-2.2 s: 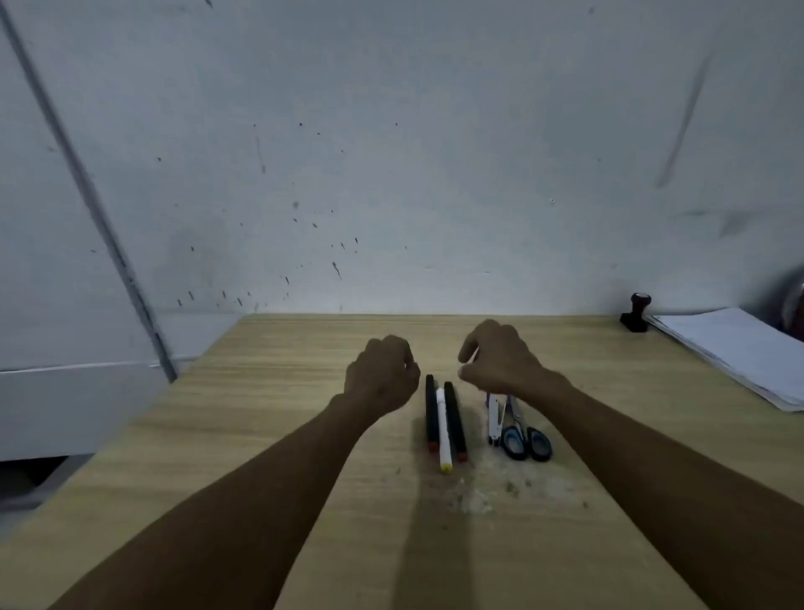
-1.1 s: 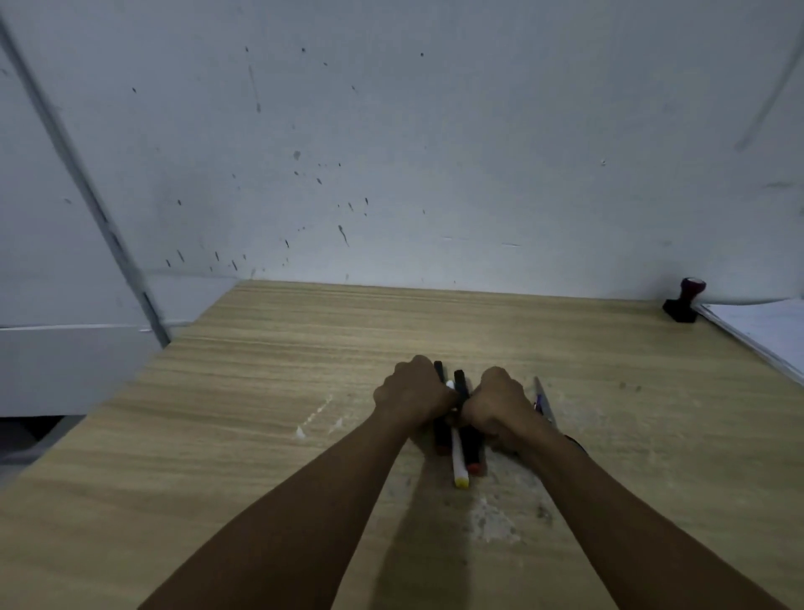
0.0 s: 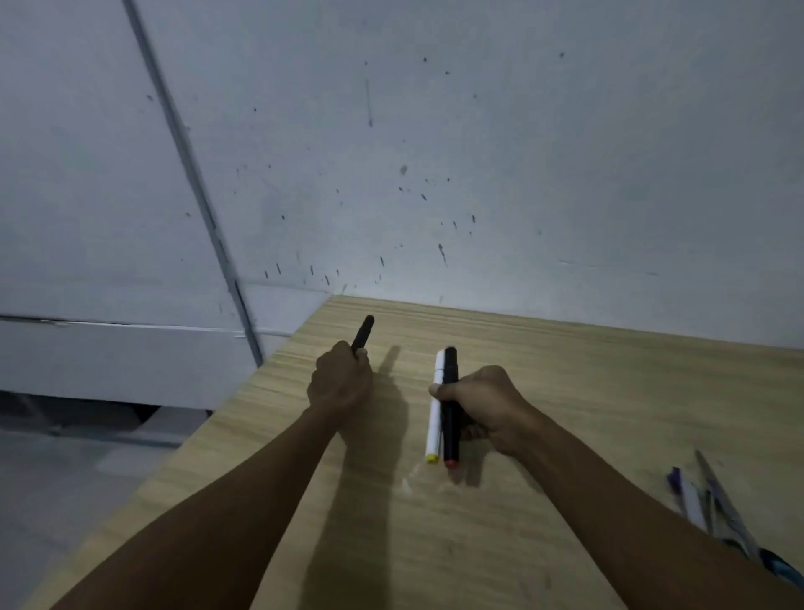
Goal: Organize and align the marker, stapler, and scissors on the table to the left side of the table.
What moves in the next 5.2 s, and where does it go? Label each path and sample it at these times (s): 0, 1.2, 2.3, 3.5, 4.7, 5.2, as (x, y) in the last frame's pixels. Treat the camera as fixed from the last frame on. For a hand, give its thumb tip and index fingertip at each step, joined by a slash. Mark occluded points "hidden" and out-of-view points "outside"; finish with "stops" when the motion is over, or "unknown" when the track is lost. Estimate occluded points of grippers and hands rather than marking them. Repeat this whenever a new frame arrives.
black marker with red end: (356, 346) (344, 314) hidden (344, 317) stops
white marker with yellow end: (436, 406) (399, 347) (374, 312) hidden (378, 318) (378, 318)
black marker with red end: (451, 407) (410, 349) (422, 342) (399, 321) (402, 330) (402, 330)
left hand: (358, 346)/(352, 359) (351, 318)/(337, 314) (377, 304)/(367, 304) (400, 325)/(394, 320) (620, 420)/(607, 430) (702, 491)/(677, 477)
right hand: (427, 390)/(442, 396) (395, 333)/(408, 338) (408, 329)/(426, 335) (425, 319)/(435, 329) (692, 448)/(696, 435) (718, 509)/(770, 536)

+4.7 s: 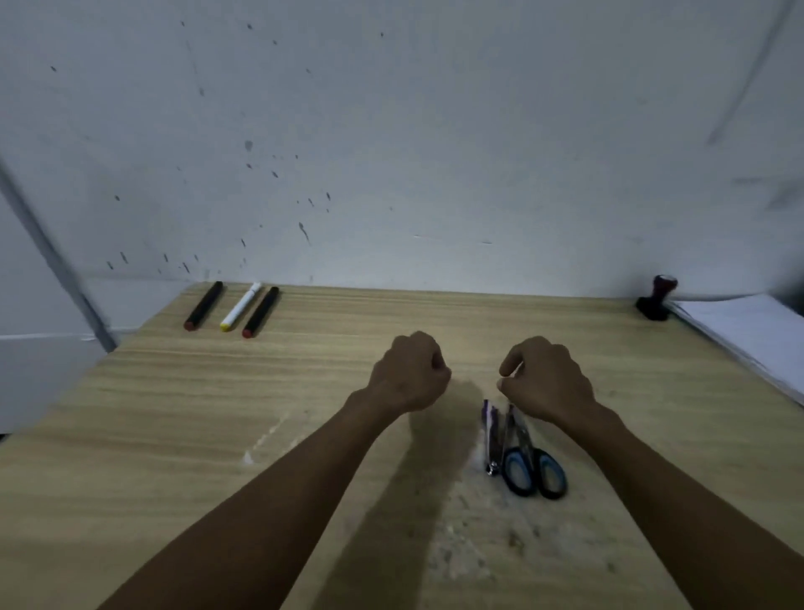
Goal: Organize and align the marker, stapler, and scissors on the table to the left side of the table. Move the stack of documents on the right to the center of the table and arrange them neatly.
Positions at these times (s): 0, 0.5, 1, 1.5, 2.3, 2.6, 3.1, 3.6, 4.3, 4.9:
small purple and silver stapler: (491, 438) (495, 431) (427, 388) (318, 354) (304, 296) (304, 297) (313, 297) (328, 297) hidden hidden
scissors with black and blue handles: (526, 453) (526, 451) (513, 436) (399, 383) (330, 312) (326, 315) (332, 319) (332, 319) (332, 319) hidden
stack of white documents: (756, 337) (756, 337) (756, 337) (756, 337) (756, 337) (756, 337) (756, 337) (756, 337) (756, 337) (788, 368)
left hand: (446, 369)/(437, 380) (501, 416)/(481, 408) (436, 374)/(424, 394) (331, 347)/(306, 355) (309, 291)/(300, 286) (314, 295)/(300, 287) (330, 271)/(329, 266) (480, 313)/(483, 316) (757, 375)/(738, 370) (795, 350)/(803, 348)
right hand: (498, 383)/(500, 372) (509, 428)/(545, 442) (502, 426)/(522, 440) (392, 374)/(397, 378) (323, 314)/(329, 294) (321, 321)/(317, 307) (351, 307)/(359, 302) (511, 342)/(513, 336) (803, 388)/(796, 372) outside

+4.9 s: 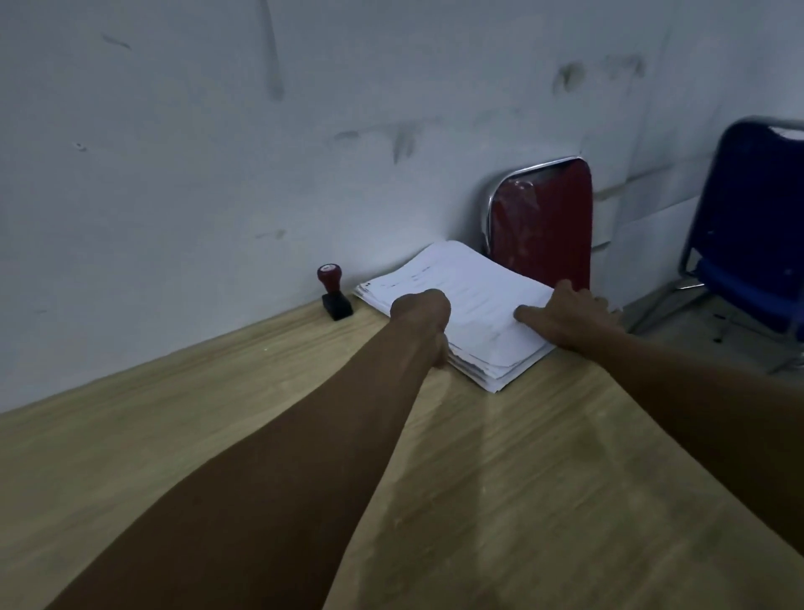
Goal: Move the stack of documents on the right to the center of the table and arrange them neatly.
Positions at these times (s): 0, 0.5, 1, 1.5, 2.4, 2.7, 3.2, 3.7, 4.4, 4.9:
stack of white documents: (477, 309) (481, 312) (484, 312) (484, 322) outside outside outside outside outside outside
white printed top page: hidden hidden hidden hidden (55, 393) outside outside outside (1, 537) outside
left hand: (440, 310)/(438, 310) (440, 313)/(436, 310) (444, 313)/(441, 320) (428, 313)/(427, 297) unknown
right hand: (515, 313)/(563, 291) (516, 321)/(570, 299) (521, 329)/(575, 293) (512, 358)/(567, 328) outside unknown

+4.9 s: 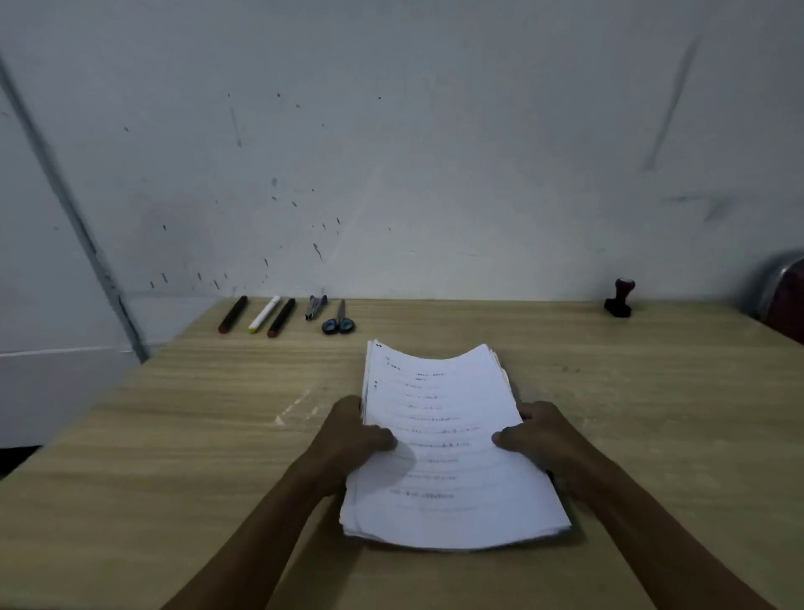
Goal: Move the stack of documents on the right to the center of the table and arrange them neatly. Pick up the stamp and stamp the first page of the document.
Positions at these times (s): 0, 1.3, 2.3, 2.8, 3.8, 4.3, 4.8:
stack of white documents: (445, 443) (424, 453) stops
rubber stamp with red handle: (621, 298) (621, 298) (619, 293) (579, 312) (537, 375) (550, 390) (623, 397)
black stamp cap: hidden hidden hidden hidden (504, 384) (516, 394) (526, 413)
white printed top page: (445, 443) (424, 453) stops
left hand: (397, 441)/(389, 421) (426, 375)/(410, 354) (543, 305)/(545, 305) (540, 310)/(534, 292) (539, 408)/(527, 384) (558, 420)/(541, 396) (570, 444)/(536, 394)
right hand: (496, 439)/(493, 427) (508, 395)/(528, 375) (614, 302)/(618, 281) (583, 303)/(587, 290) (514, 370)/(540, 349) (531, 384)/(542, 358) (600, 391)/(621, 366)

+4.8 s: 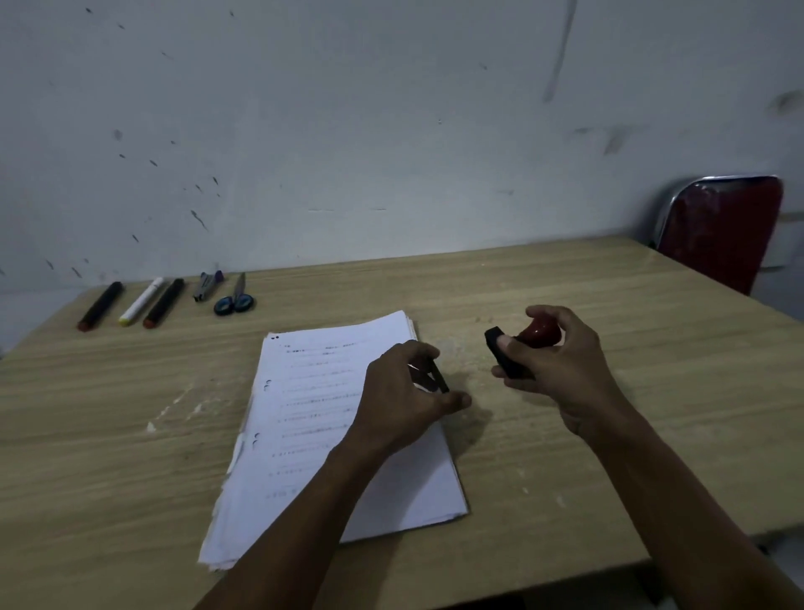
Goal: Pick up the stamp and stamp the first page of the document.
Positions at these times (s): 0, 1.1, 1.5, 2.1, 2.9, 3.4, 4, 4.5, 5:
rubber stamp with red handle: (525, 343) (511, 350) (456, 369) (381, 379) (405, 370) (396, 390) (391, 399) stops
black stamp cap: (430, 375) (489, 395) hidden hidden hidden hidden (435, 407) stops
left hand: (473, 401)/(440, 352) (501, 404)/(461, 351) (336, 369)/(322, 346) (320, 366)/(315, 350) (362, 393)/(358, 367) (359, 401)/(365, 379) stops
right hand: (501, 341)/(523, 311) (519, 333)/(514, 336) (456, 347)/(440, 356) (386, 363)/(386, 350) (406, 349)/(406, 347) (388, 372)/(398, 370) (380, 378)/(397, 384) (385, 363)/(403, 383) (383, 364)/(403, 381)

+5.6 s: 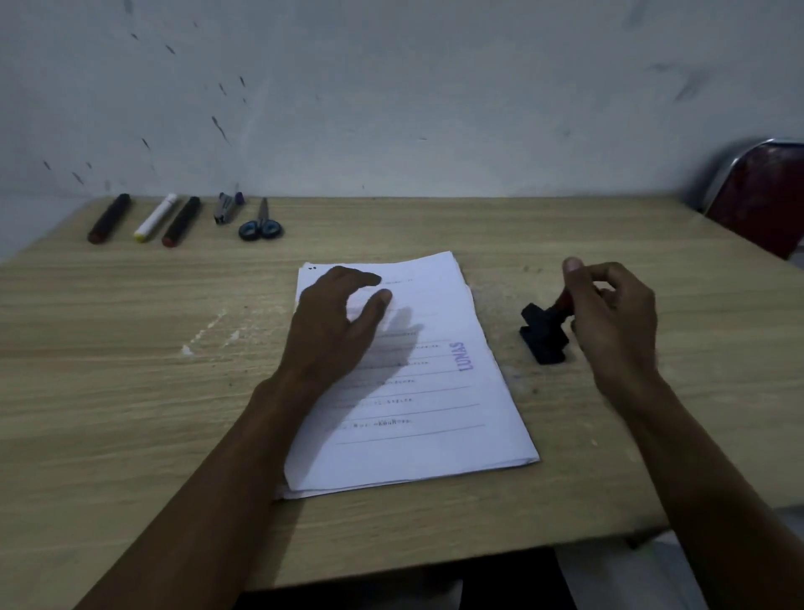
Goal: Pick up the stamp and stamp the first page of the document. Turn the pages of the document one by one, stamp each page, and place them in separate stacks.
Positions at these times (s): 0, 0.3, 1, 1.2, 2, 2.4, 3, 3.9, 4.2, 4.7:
stack of white documents: (396, 371) (396, 371) (396, 371) (396, 371) (393, 372) (393, 365) (398, 351) (413, 374) (392, 377) (391, 371)
rubber stamp with red handle: (558, 313) (578, 324) (562, 316) stops
white printed top page: (396, 371) (396, 371) (396, 371) (396, 371) (390, 372) (390, 365) (373, 347) (237, 389) (162, 403) (124, 420)
left hand: (385, 290)/(379, 281) (375, 291)/(378, 294) (368, 291)/(371, 295) (369, 292)/(373, 295) (335, 320)/(294, 306) (335, 317)/(296, 303) (310, 310)/(290, 304) (155, 321)/(152, 332) (84, 340)/(60, 323) (255, 363)/(226, 337)
right hand: (573, 257)/(566, 283) (572, 276)/(576, 291) (541, 282)/(552, 294) (539, 286)/(550, 292) (462, 360)/(489, 352) (483, 350)/(488, 344) (466, 350)/(485, 320) (454, 347)/(471, 335) (456, 352)/(472, 325) (456, 358)/(468, 318)

